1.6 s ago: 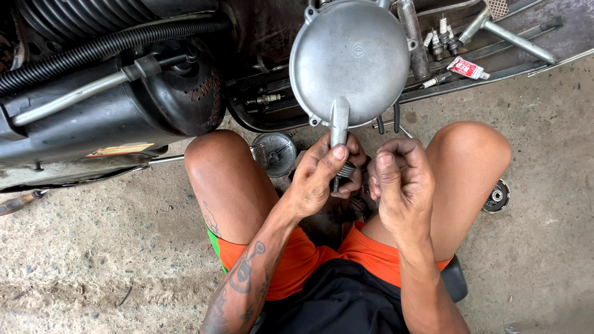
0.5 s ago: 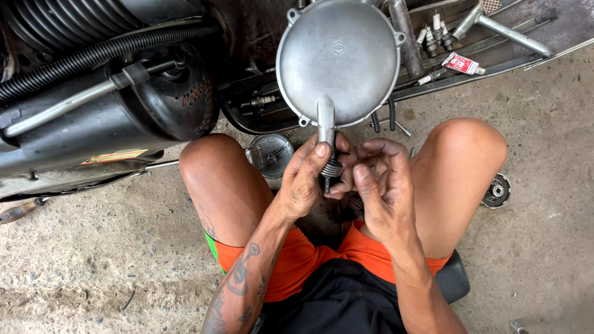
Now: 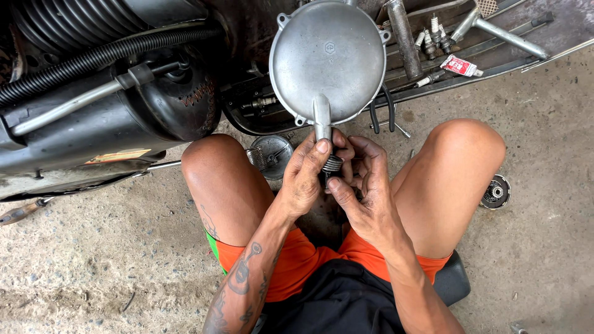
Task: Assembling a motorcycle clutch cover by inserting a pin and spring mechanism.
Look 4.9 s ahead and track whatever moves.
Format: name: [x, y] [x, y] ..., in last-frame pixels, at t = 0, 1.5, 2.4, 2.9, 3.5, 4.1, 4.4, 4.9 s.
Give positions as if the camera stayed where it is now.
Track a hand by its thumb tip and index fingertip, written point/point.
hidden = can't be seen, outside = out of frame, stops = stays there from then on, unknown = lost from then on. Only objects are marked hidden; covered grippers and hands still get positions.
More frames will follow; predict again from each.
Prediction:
round silver clutch cover: [328, 61] [327, 62] [328, 64] [328, 60] [304, 54] [294, 60] [300, 62] [292, 60]
black-handled pliers: [381, 102] [381, 102] [381, 102] [381, 102] [381, 102] [381, 102] [381, 102] [421, 113]
left hand: [326, 139]/[343, 140] [333, 146]/[347, 144] [349, 164]/[347, 149] [352, 167]/[348, 150] [335, 148]/[331, 135] [332, 143]/[329, 132] stops
right hand: [332, 178]/[350, 137] [338, 173]/[344, 152] [346, 160]/[341, 160] [350, 163]/[365, 153] [378, 162]/[375, 143] [352, 162]/[358, 144] [379, 129]/[413, 116] [387, 153]/[379, 159]

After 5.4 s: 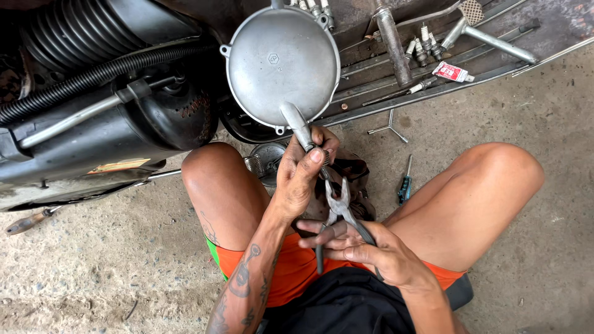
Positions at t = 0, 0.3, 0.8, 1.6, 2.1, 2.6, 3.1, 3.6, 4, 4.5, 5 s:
round silver clutch cover: [283, 68] [279, 69] [282, 70] [273, 66] [274, 67] [271, 68] [268, 68] [270, 68] [366, 88] stops
small metal coil spring: hidden [321, 159] [323, 159] [319, 166] hidden hidden hidden hidden [345, 190] [336, 186] [336, 183]
black-handled pliers: [341, 215] [333, 209] [329, 204] [343, 198] [346, 198] [339, 202] [336, 198] [331, 206] [390, 195] [394, 191] [378, 186]
left hand: [319, 152]/[320, 144] [315, 154]/[317, 141] [318, 154]/[320, 142] [313, 153]/[311, 145] [321, 154]/[313, 145] [320, 154]/[312, 147] [319, 153]/[310, 145] [319, 159]/[310, 148] [361, 198]/[367, 164] [353, 192]/[364, 157] [350, 190]/[367, 156]
right hand: [340, 254]/[319, 245] [346, 252]/[319, 241] [344, 249]/[325, 241] [356, 228]/[331, 226] [358, 225]/[350, 230] [350, 229]/[341, 232] [346, 222]/[337, 224] [345, 229]/[335, 235] [412, 211]/[403, 213] [404, 205]/[387, 199] [391, 205]/[374, 178]

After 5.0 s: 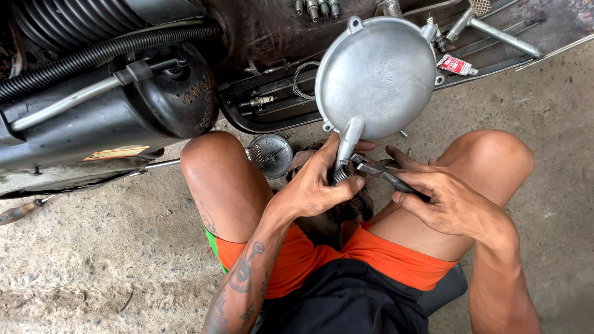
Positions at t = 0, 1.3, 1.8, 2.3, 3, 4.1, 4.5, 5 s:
round silver clutch cover: [376, 79] [359, 66] [365, 77] [352, 88] [357, 91] [389, 93] [398, 98] [401, 93]
small metal coil spring: [342, 174] [338, 169] [344, 175] [356, 166] [350, 159] hidden hidden hidden
black-handled pliers: [388, 177] [400, 175] [369, 174] [372, 158] [365, 148] [373, 146] [375, 155] [385, 159]
left hand: [357, 182]/[374, 148] [368, 181]/[374, 143] [375, 181]/[379, 143] [344, 146]/[352, 136] [337, 140]/[338, 166] [359, 154]/[368, 151] [359, 173]/[366, 154] [364, 173]/[374, 149]
right hand: [396, 198]/[379, 170] [371, 194]/[370, 190] [350, 181]/[350, 176] [358, 180]/[354, 181] [355, 166]/[346, 169] [351, 169]/[348, 171] [360, 180]/[354, 182] [369, 179]/[363, 181]

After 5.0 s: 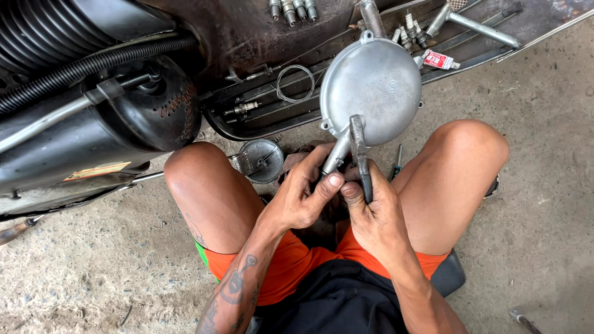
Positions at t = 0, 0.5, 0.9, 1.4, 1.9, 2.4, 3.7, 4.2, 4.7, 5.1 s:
round silver clutch cover: [370, 92] [373, 95] [364, 87] [358, 85] [355, 83] [328, 77] [296, 69] [308, 70] [323, 74] [319, 70]
small metal coil spring: hidden hidden hidden hidden hidden hidden hidden [333, 162] [316, 168] [306, 170]
black-handled pliers: [361, 158] [352, 158] [363, 157] [371, 156] [360, 146] [357, 163] hidden hidden hidden hidden
left hand: [339, 174]/[350, 149] [335, 169]/[346, 144] [337, 166]/[347, 141] [340, 167]/[345, 143] [337, 162]/[349, 142] [303, 146]/[322, 139] [291, 148]/[307, 131] [299, 148]/[316, 138] [302, 152]/[323, 138] [297, 154]/[322, 134]
right hand: [345, 180]/[342, 181] [339, 175]/[336, 177] [345, 176]/[342, 181] [350, 172]/[340, 180] [346, 165]/[338, 168] [356, 157]/[353, 174] [310, 171]/[309, 172] [335, 169]/[326, 170] [323, 168]/[318, 178] [310, 168]/[311, 181]

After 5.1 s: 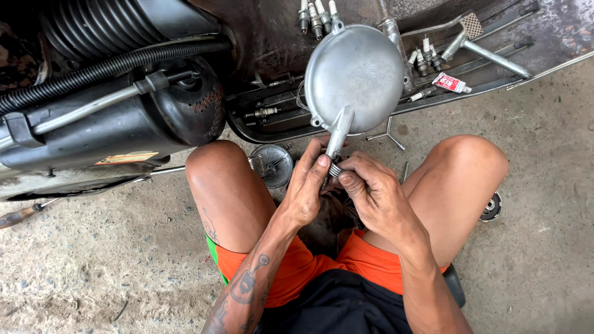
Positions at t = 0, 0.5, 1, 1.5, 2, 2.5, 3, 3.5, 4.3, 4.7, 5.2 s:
round silver clutch cover: [355, 80] [360, 78] [375, 84] [361, 92] [372, 116] [373, 117] [380, 108] [386, 102] [371, 110] stops
small metal coil spring: [335, 171] [347, 167] [350, 178] [342, 171] [342, 179] [342, 187] [343, 185] [351, 188] [348, 183] [345, 181] [345, 177]
left hand: [326, 155]/[350, 140] [339, 174]/[351, 146] [343, 172]/[360, 148] [336, 158]/[352, 156] [343, 154]/[345, 179] [341, 157]/[344, 185] [373, 208]/[350, 178] [375, 206]/[356, 178] [344, 160]/[348, 180] [337, 156]/[349, 180] [337, 152]/[351, 178]
right hand: [341, 169]/[337, 182] [352, 179]/[343, 190] [355, 177]/[346, 197] [345, 169]/[349, 190] [345, 173]/[349, 201] [344, 183]/[350, 203] [352, 189]/[349, 203] [366, 193]/[351, 213] [348, 189]/[355, 179] [352, 185]/[359, 170] [356, 181]/[350, 174]

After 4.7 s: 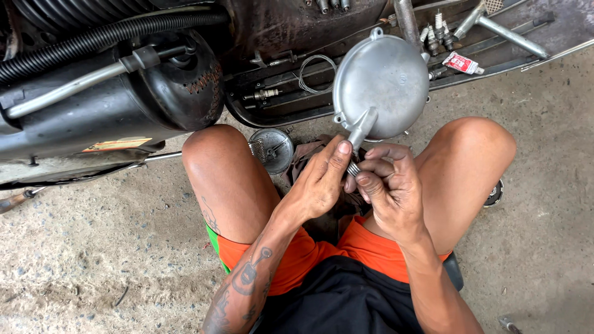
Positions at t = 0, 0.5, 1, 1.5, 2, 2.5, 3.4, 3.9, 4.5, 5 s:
round silver clutch cover: [381, 88] [380, 92] [379, 96] [379, 95] [383, 99] [380, 79] [367, 93] [364, 93] [376, 91] [377, 92]
small metal coil spring: [353, 169] [353, 164] [352, 168] [357, 168] [358, 167] [360, 166] [353, 182] [354, 176] [356, 188] [356, 188]
left hand: [345, 142]/[356, 168] [346, 137]/[360, 165] [351, 139]/[360, 165] [350, 143]/[357, 167] [348, 143]/[355, 166] [350, 147]/[349, 160] [335, 162]/[351, 163] [351, 175]/[356, 166] [355, 194]/[359, 175] [358, 196]/[354, 175]
right hand: [360, 174]/[368, 157] [365, 168]/[358, 161] [360, 170]/[350, 178] [366, 167]/[356, 191] [366, 170]/[358, 192] [368, 165]/[355, 188] [361, 185]/[358, 201] [355, 181]/[358, 202] [369, 198]/[356, 218] [373, 192]/[356, 212]

